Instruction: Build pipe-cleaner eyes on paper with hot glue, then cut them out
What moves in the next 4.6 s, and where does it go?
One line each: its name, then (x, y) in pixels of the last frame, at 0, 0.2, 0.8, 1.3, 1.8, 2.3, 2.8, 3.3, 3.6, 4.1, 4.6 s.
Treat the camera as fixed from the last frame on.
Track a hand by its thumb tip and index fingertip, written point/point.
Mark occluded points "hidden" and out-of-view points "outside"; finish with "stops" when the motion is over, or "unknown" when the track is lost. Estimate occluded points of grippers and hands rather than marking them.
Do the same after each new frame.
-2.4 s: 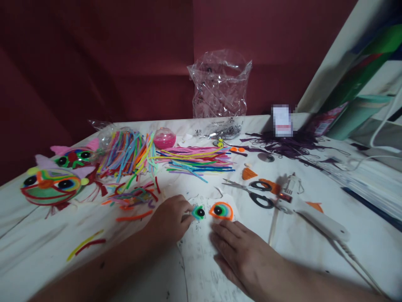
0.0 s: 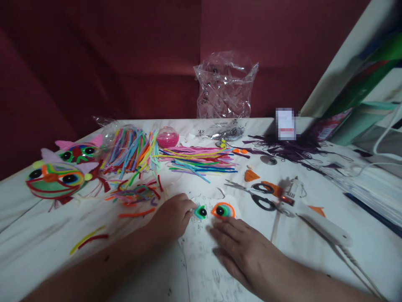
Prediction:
left hand: (189, 211)/(197, 213) (190, 211)/(197, 213) (188, 210)/(197, 212) (190, 211)/(195, 215) (190, 209)/(196, 212) (189, 207)/(196, 210) (184, 199)/(184, 203) (192, 215)/(193, 211) (192, 217)/(194, 212) (184, 195)/(182, 201) (184, 202)/(193, 198)
right hand: (217, 249)/(207, 230) (210, 243)/(199, 223) (204, 235)/(197, 225) (205, 237)/(197, 226) (205, 239)/(197, 227) (206, 239)/(197, 228) (211, 224)/(200, 220) (212, 223)/(203, 225) (211, 225)/(204, 227) (216, 211)/(216, 216) (232, 190)/(224, 187)

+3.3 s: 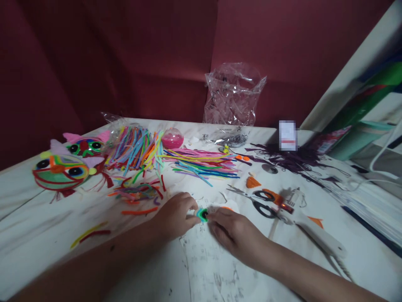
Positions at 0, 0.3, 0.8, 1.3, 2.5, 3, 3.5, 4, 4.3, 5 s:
white pipe cleaner length: (274, 228) (274, 228) (274, 228) (274, 228) (272, 239) (269, 217) (280, 220) stops
left hand: (195, 217)/(196, 213) (195, 218)/(197, 214) (188, 196)/(186, 201) (187, 203)/(196, 199) (192, 191)/(193, 195) (188, 189)/(191, 193) (190, 224)/(184, 228) (100, 221)/(103, 229) (116, 200)/(124, 198) (108, 202)/(107, 205)
right hand: (215, 225)/(205, 227) (214, 227)/(207, 229) (220, 214)/(220, 219) (236, 194)/(228, 191) (269, 228)/(271, 239) (263, 216)/(257, 222) (215, 236)/(212, 240) (214, 235)/(210, 237) stops

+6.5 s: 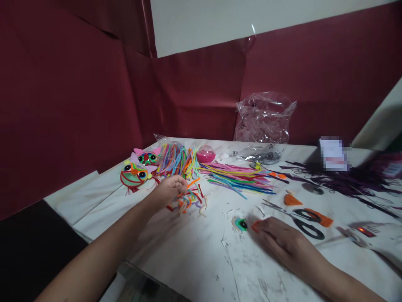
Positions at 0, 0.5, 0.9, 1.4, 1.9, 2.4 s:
orange pipe cleaner piece: (192, 183) (233, 212) (241, 207) (244, 212) (241, 215) (235, 216)
left hand: (188, 188)/(185, 188) (238, 215)/(235, 212) (234, 207)/(229, 212) (239, 208)/(240, 218) (235, 210)/(241, 217) (237, 227)/(239, 223)
right hand: (262, 233)/(254, 233) (246, 212)/(241, 213) (256, 209)/(255, 216) (256, 213)/(249, 216) (254, 221)/(246, 224) (253, 222)/(245, 224)

